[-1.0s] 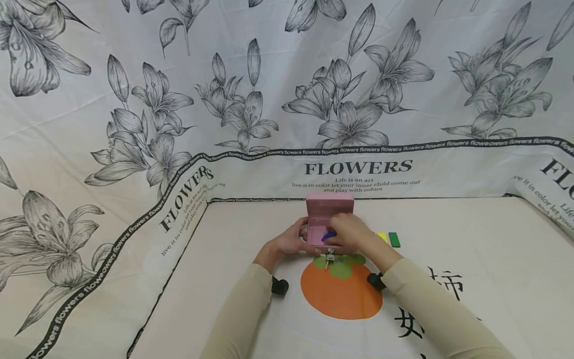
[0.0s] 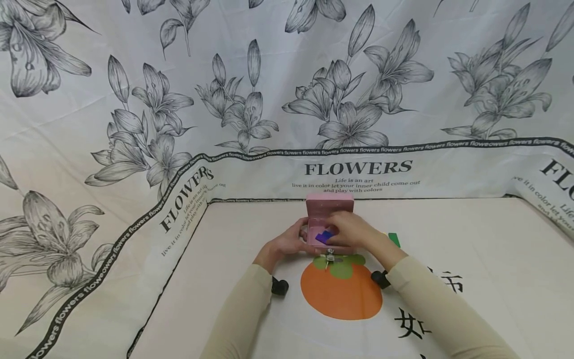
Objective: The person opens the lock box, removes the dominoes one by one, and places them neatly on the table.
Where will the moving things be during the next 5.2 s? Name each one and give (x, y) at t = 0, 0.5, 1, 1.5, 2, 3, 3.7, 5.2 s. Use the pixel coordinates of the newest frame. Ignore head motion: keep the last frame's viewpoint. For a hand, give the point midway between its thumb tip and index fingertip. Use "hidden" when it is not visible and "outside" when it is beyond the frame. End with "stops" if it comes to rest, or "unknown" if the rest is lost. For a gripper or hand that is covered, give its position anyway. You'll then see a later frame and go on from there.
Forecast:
purple domino: (321, 238) (320, 238) (317, 236) (314, 236) (313, 235) (314, 232) (319, 227) (356, 226)
right hand: (334, 236) (334, 236) (326, 235) (323, 237) (322, 239) (320, 236) (325, 227) (362, 228)

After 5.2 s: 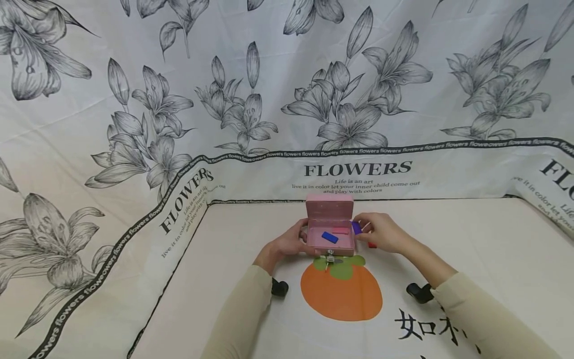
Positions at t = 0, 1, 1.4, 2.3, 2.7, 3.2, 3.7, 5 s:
purple domino: (356, 227) (391, 230) (403, 234) (404, 238) stops
right hand: (362, 229) (395, 234) (407, 236) (408, 240) (409, 239) (415, 240) (401, 236) (345, 231)

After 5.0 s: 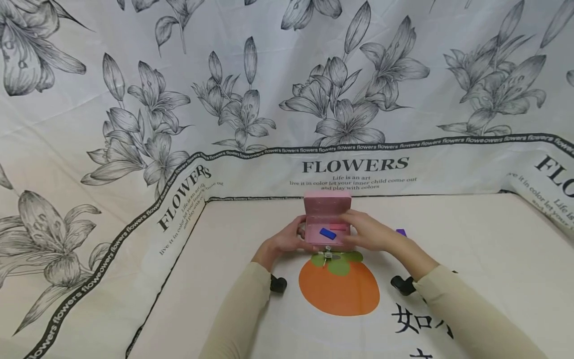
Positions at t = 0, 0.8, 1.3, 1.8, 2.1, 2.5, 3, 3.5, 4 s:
right hand: (343, 228) (335, 232) (331, 233) (327, 234) (326, 235) (323, 235) (323, 235) (326, 232) (335, 230)

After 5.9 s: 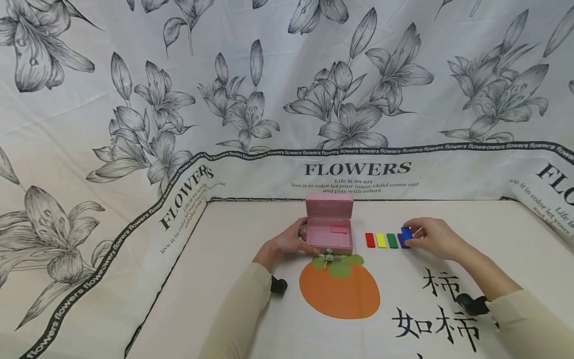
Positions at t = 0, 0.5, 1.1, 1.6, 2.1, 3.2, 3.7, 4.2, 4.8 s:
blue domino: (406, 233) (416, 238) stops
right hand: (411, 235) (420, 239) (420, 240) (422, 239) (413, 235) (359, 232) (346, 231) stops

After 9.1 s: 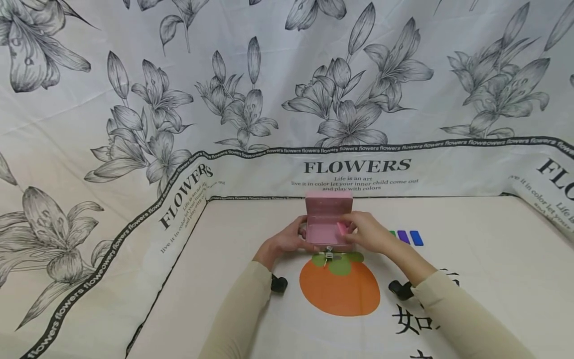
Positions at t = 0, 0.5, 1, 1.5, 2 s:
pink domino: (342, 229) (357, 229) (380, 231) (412, 230) (430, 235)
right hand: (347, 230) (363, 231) (386, 233) (416, 232) (434, 235)

